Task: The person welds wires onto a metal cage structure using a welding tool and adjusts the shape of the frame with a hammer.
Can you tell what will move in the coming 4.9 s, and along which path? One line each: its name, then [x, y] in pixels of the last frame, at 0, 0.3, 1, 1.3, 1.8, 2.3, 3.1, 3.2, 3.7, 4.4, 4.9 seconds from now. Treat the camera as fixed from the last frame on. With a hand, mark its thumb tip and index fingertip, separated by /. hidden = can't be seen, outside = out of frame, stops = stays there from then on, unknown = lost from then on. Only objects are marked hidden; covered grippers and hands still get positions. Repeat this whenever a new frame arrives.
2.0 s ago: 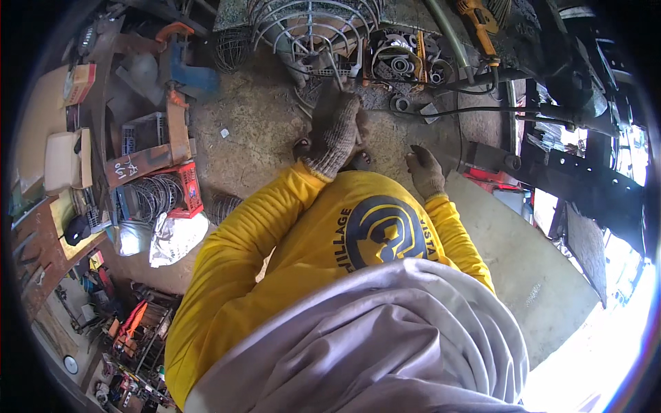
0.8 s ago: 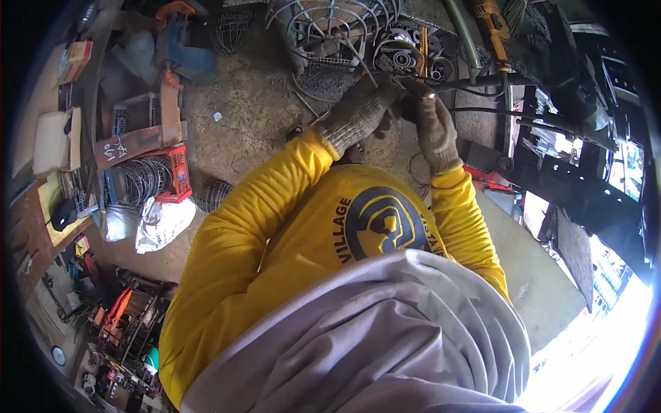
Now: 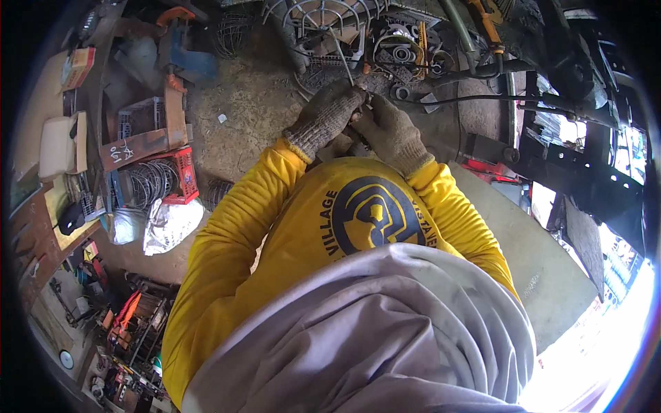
short thin metal rod: [345, 64] [345, 62] [352, 57] [369, 55] [367, 81] [298, 58] [286, 35] [295, 23] [332, 17] [363, 17] [381, 24]
left hand: [361, 92]/[366, 96] [364, 85]/[363, 91] [291, 44]/[288, 48] outside [324, 55]/[324, 57] [297, 85]/[296, 80] [251, 46]/[264, 30] [258, 20]/[277, 10] outside outside outside
right hand: [354, 117]/[360, 99] [356, 110]/[362, 100] [369, 91]/[372, 80] [393, 78]/[394, 69] [389, 124]/[385, 111] [356, 120]/[355, 99] [384, 141]/[383, 130] [385, 141]/[383, 130] [380, 140]/[381, 127] [368, 130]/[368, 119] [356, 63]/[340, 62]

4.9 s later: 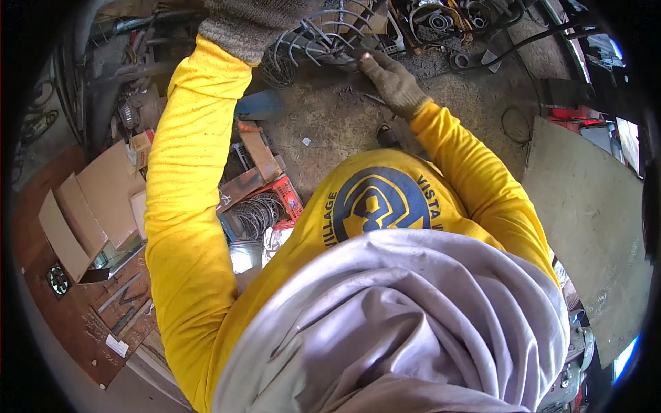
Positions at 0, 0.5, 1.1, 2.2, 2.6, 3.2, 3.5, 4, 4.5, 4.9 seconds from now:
short thin metal rod: [315, 30] [339, 31] [348, 34] hidden hidden hidden hidden hidden [321, 38] [324, 37]
welding electrode holder with cable: [578, 23] [578, 23] [578, 23] [578, 23] [578, 23] hidden hidden hidden [474, 86] [412, 77]
right hand: [365, 57]/[355, 60] [369, 54]/[362, 48] [368, 50]/[363, 47] [372, 72]/[383, 51] [541, 63]/[543, 61] unknown

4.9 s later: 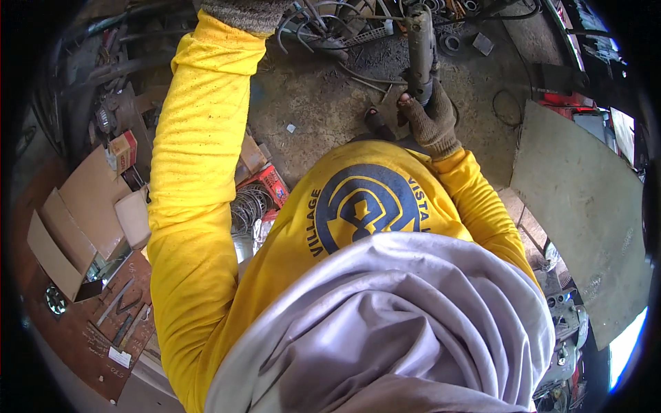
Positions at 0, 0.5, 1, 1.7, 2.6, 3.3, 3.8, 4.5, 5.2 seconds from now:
short thin metal rod: [314, 13] [324, 14] [332, 10] [331, 10] hidden hidden [341, 16] hidden hidden
welding electrode holder with cable: [419, 57] [412, 53] [412, 51] [405, 49] hidden [420, 66] [412, 59] [410, 12] outside
right hand: [401, 96]/[407, 85] [396, 96]/[403, 84] [390, 94]/[396, 82] [384, 90]/[392, 76] [384, 89]/[386, 69] [390, 103]/[400, 83] [383, 98]/[392, 82] [384, 101]/[384, 84] [378, 45]/[390, 27]

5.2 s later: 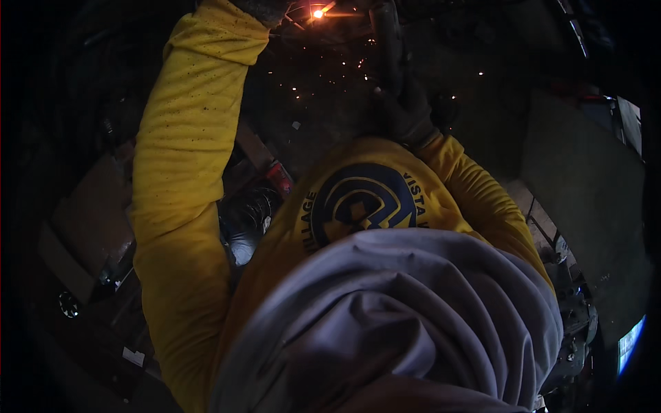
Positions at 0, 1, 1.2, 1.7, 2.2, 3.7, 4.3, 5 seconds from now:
short thin metal rod: hidden hidden hidden hidden [295, 57] [378, 112] [370, 108] [294, 75]
welding electrode holder with cable: [387, 50] [463, 63] [571, 86] hidden hidden hidden hidden hidden
left hand: outside outside outside outside outside [320, 83]/[325, 83] [354, 118]/[365, 102] [307, 102]/[312, 105]
right hand: [374, 91]/[385, 69] [428, 90]/[435, 75] [534, 82]/[542, 78] unknown

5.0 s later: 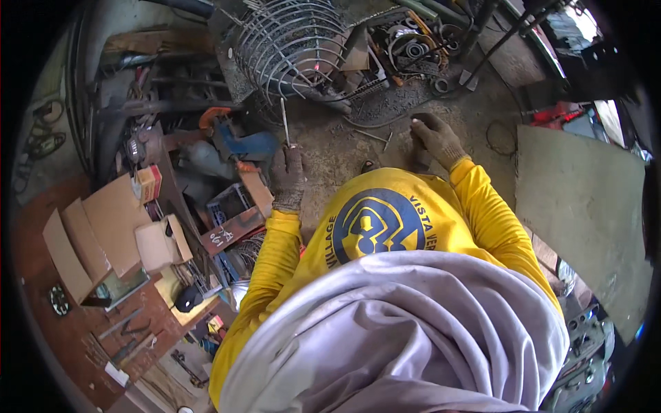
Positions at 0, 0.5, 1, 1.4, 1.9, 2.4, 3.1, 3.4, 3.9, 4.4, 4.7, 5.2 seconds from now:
short thin metal rod: [285, 124] [294, 212] [313, 175] [308, 176] [299, 145] [287, 120] [276, 121] [272, 128] [293, 136] [274, 136] [273, 145] [281, 143]
welding electrode holder with cable: [537, 10] [537, 10] [537, 10] [537, 10] [537, 10] [537, 10] [537, 10] outside hidden hidden hidden hidden
left hand: [295, 148]/[301, 152] [306, 227]/[306, 226] [316, 190]/[319, 190] [314, 194]/[318, 196] [305, 165]/[303, 161] [283, 150]/[286, 143] [273, 146]/[271, 131] [274, 157]/[270, 144] [292, 166]/[287, 154] [280, 164]/[275, 151] [279, 173]/[275, 160] [287, 171]/[281, 159]
right hand: [411, 122]/[409, 120] [410, 103]/[408, 99] [409, 124]/[408, 119] [429, 123]/[428, 122] [417, 127]/[418, 124] [362, 156]/[370, 148] [511, 34]/[512, 42] [520, 0]/[541, 18] unknown

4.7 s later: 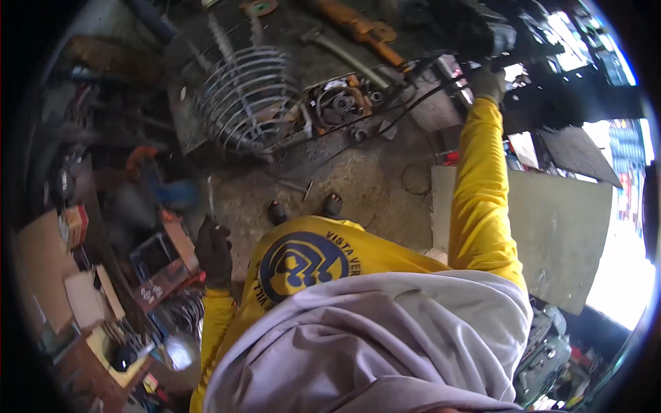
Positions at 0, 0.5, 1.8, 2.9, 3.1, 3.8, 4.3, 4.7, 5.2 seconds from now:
short thin metal rod: [211, 199] [221, 199] [221, 53] [227, 35] [226, 34] [223, 32] [231, 34] [238, 33] [249, 44]
welding electrode holder with cable: [516, 58] [502, 65] hidden hidden hidden hidden hidden hidden hidden
left hand: [217, 230]/[212, 216] [227, 228]/[220, 215] [218, 66]/[222, 65] [215, 80]/[222, 66] [217, 82]/[221, 67] [210, 78]/[218, 65] [218, 76]/[228, 61] [222, 72]/[233, 56] [233, 86]/[239, 67]
right hand: [486, 57]/[492, 66] [472, 71]/[485, 80] [243, 172]/[265, 162] [237, 160]/[245, 141] [235, 165]/[245, 142] [239, 153]/[243, 140] [237, 157]/[264, 154] [237, 152]/[270, 158] [236, 153]/[274, 165]

